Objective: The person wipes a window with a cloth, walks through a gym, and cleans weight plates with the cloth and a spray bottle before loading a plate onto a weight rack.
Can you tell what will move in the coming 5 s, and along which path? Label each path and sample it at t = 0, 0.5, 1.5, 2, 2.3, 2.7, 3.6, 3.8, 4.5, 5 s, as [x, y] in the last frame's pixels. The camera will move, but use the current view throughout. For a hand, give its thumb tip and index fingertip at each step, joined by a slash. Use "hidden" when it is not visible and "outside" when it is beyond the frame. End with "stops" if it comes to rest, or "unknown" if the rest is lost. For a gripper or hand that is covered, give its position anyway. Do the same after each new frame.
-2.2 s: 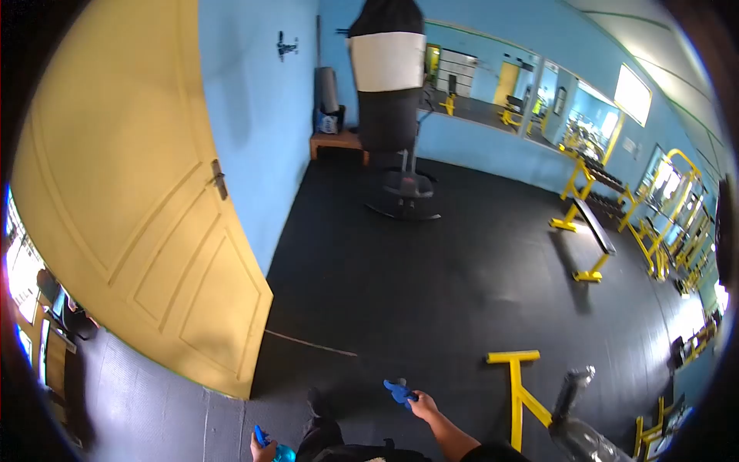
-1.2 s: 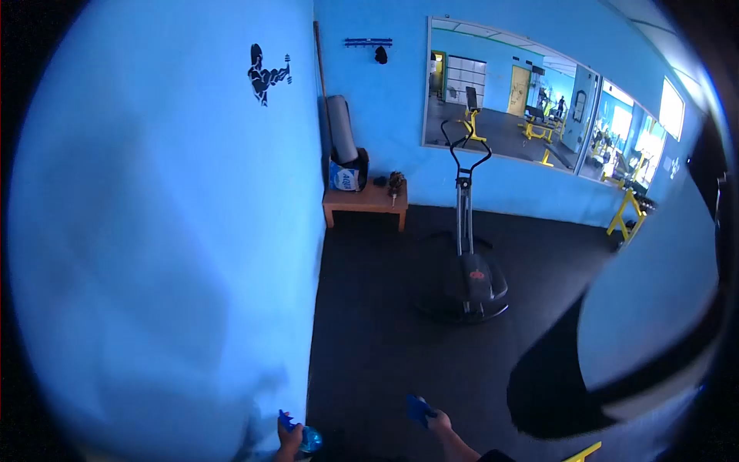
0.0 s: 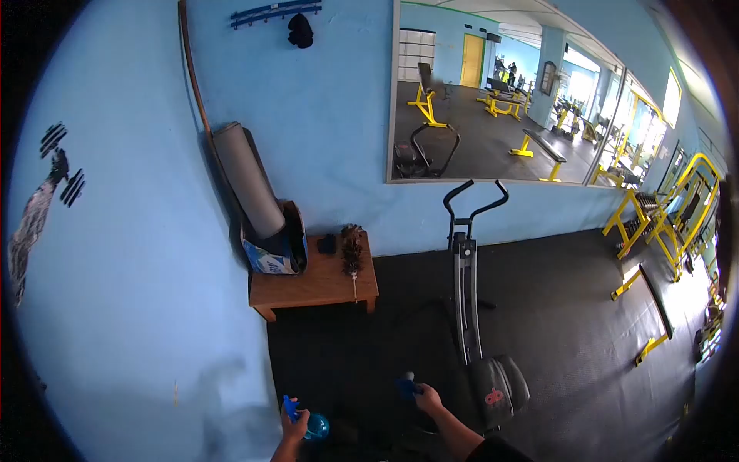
blue spray bottle: [308, 422] [311, 302] [308, 265] [306, 263] [307, 248] [323, 255] outside outside outside [603, 399]
small blue cloth: [408, 388] [341, 321] [334, 274] [334, 274] [334, 274] [334, 274] hidden hidden hidden hidden
blue and dark grey cloth: [327, 245] [327, 245] [327, 245] [328, 238] [332, 228] [349, 267] outside outside outside outside
left hand: [308, 413]/[295, 401] [308, 292]/[299, 287] [311, 265]/[305, 260] [309, 262]/[308, 257] [311, 249]/[320, 235] [326, 261]/[346, 260] outside outside outside [601, 410]/[601, 403]
right hand: [414, 395]/[416, 389] [340, 314]/[344, 314] [327, 260]/[330, 257] [327, 249]/[328, 248] [327, 235]/[331, 231] [345, 270]/[356, 265] outside outside outside outside

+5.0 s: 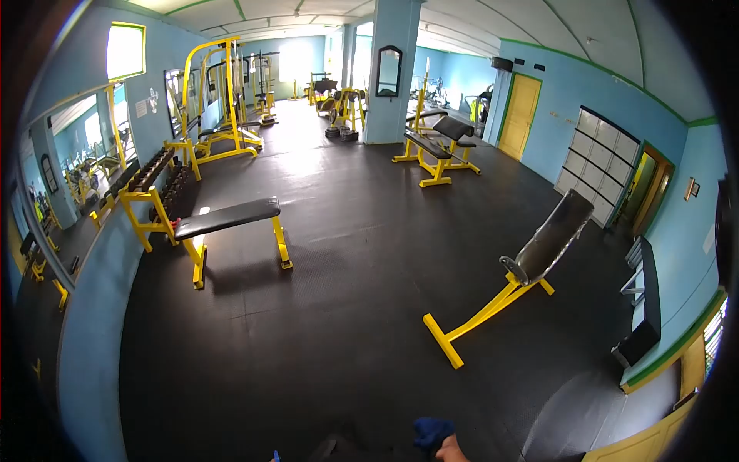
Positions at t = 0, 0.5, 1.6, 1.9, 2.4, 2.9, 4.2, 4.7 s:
blue spray bottle: [276, 456] [295, 327] [294, 206] [295, 186] [289, 175] [294, 154] [291, 128] [293, 123]
blue and dark grey cloth: [432, 433] [415, 342] [368, 206] [362, 182] [348, 167] [343, 154] [325, 123] [321, 107]
left hand: outside/[282, 454] [298, 320]/[291, 314] [297, 202]/[293, 201] [300, 187]/[296, 187] [294, 175]/[291, 176] [296, 152]/[292, 153] [292, 127]/[290, 128] [295, 122]/[293, 124]
right hand: [435, 422]/[427, 423] [413, 329]/[407, 331] [373, 206]/[368, 206] [365, 183]/[362, 183] [352, 167]/[349, 170] [345, 153]/[341, 156] [329, 123]/[326, 125] [325, 108]/[322, 109]

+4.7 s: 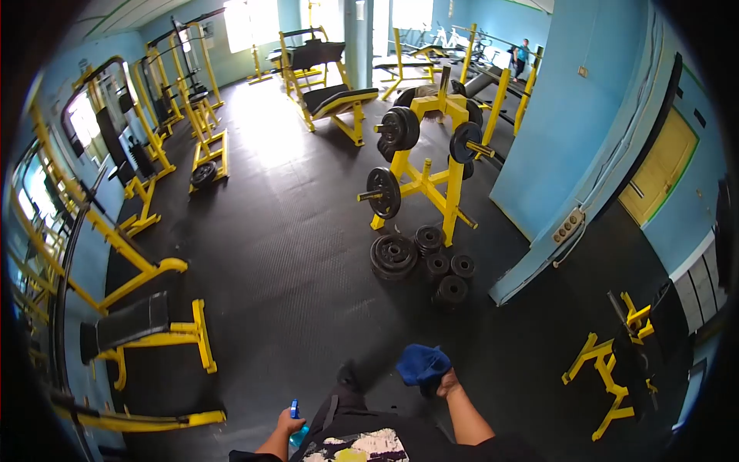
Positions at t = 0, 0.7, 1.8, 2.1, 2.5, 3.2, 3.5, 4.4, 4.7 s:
blue spray bottle: [298, 427] [308, 281] [359, 265] [360, 267] [360, 267] [366, 276] [402, 297] [409, 304] [409, 304]
blue and dark grey cloth: [423, 366] [412, 280] [427, 246] [427, 249] [432, 254] [431, 253] [434, 267] [396, 263] [403, 250]
left hand: [304, 420]/[295, 410] [317, 265]/[315, 256] [370, 256]/[374, 250] [371, 257]/[373, 253] [371, 257]/[372, 253] [375, 268]/[381, 262] [403, 293]/[412, 285] [385, 239]/[386, 232] [381, 237]/[380, 238]
right hand: [440, 354]/[424, 356] [423, 271]/[413, 272] [435, 245]/[431, 242] [439, 249]/[436, 246] [442, 252]/[437, 249] [441, 253]/[438, 250] [439, 272]/[442, 265] [397, 260]/[408, 260] [393, 247]/[407, 247]

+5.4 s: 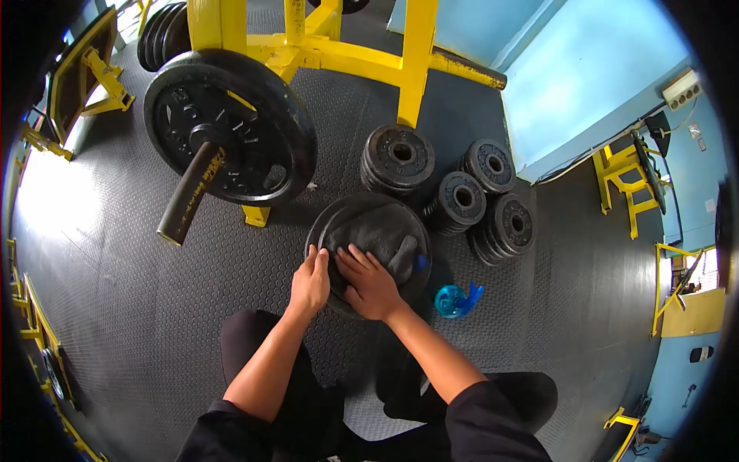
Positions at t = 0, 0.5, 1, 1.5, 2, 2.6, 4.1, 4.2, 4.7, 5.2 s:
blue and dark grey cloth: [383, 246] [408, 271] [349, 268] [377, 265] [366, 310] [450, 306] [469, 240] [430, 261] [301, 263] [350, 299]
black weight plate with grip slots: [372, 253] [372, 253] [372, 253] [372, 253] [372, 253] [371, 251] [333, 271] [326, 272] [305, 287] [316, 285]
left hand: [322, 251]/[312, 248] [294, 240]/[291, 240] [279, 247]/[272, 240] [302, 249]/[291, 238] [331, 255]/[315, 235] [408, 301]/[414, 268] [355, 255]/[347, 239] [312, 244]/[322, 246] [221, 270]/[297, 255] [229, 279]/[288, 263]
right hand: [349, 291]/[341, 261] [382, 315]/[370, 293] [317, 242]/[322, 223] [403, 249]/[426, 239] [332, 314]/[340, 290] [461, 305]/[456, 296] [493, 227]/[469, 220] [451, 261]/[425, 245] [285, 287]/[276, 264] [345, 291]/[358, 276]

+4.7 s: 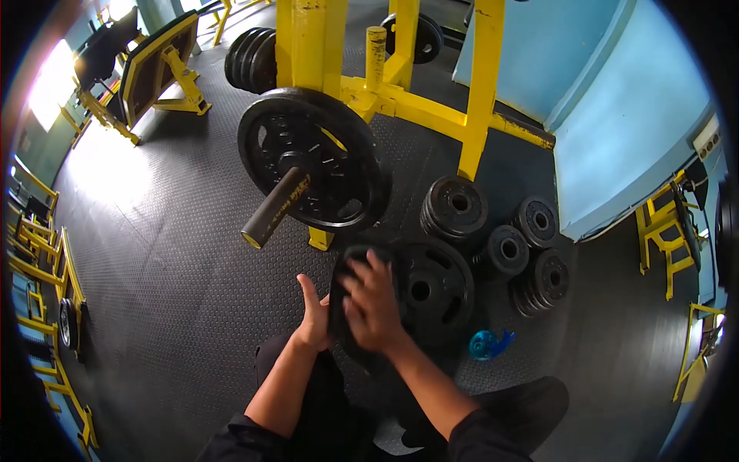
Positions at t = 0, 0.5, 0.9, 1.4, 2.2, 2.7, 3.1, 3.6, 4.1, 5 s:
blue and dark grey cloth: [367, 283] [395, 326] [368, 264] [368, 311] [379, 303] [415, 322] [407, 309] [398, 320] hidden hidden
black weight plate with grip slots: [360, 307] [369, 308] [362, 308] [363, 306] [362, 305] [371, 308] [370, 312] [365, 325] outside hidden
left hand: [298, 276]/[362, 277] [302, 284]/[352, 283] [298, 283]/[347, 282] [284, 286]/[333, 275] [308, 287]/[339, 275] [326, 289]/[345, 276] [359, 326]/[340, 285] [351, 346]/[339, 328] unknown
right hand: [350, 300]/[345, 280] [392, 318]/[405, 308] [365, 247]/[361, 240] [341, 357]/[341, 328] [332, 329]/[357, 282] [428, 325]/[435, 293] [412, 296]/[411, 270] [390, 300]/[386, 285] outside/[481, 420] unknown

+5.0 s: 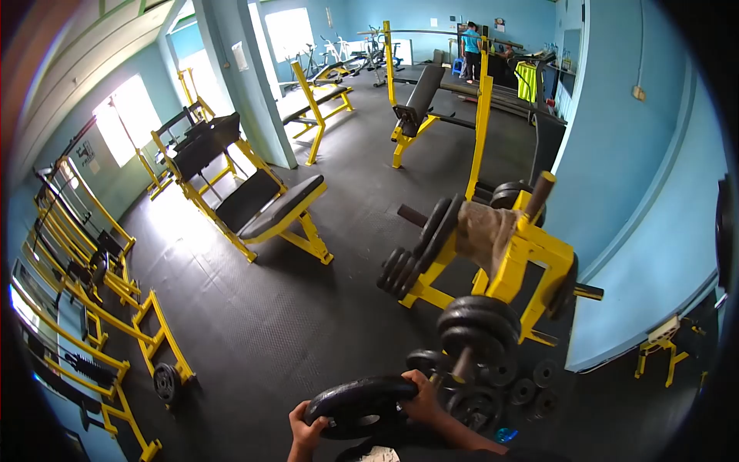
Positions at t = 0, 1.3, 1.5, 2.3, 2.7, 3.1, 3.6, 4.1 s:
black weight plate with grip slots: [361, 408] [351, 164] [372, 145] [463, 129] [506, 154] [521, 169] [527, 176] [528, 185]
left hand: [326, 420]/[323, 411] [336, 151]/[338, 157] [358, 133]/[359, 141] [465, 117]/[469, 126] [514, 144]/[517, 153] [534, 162]/[536, 172] [541, 174]/[541, 184] [541, 182]/[542, 192]
right hand: [399, 396]/[402, 381] [370, 178]/[378, 169] [386, 159]/[395, 152] [457, 139]/[467, 141] [492, 160]/[499, 164] [503, 169]/[504, 174] [507, 170]/[506, 173] [507, 178]/[504, 182]

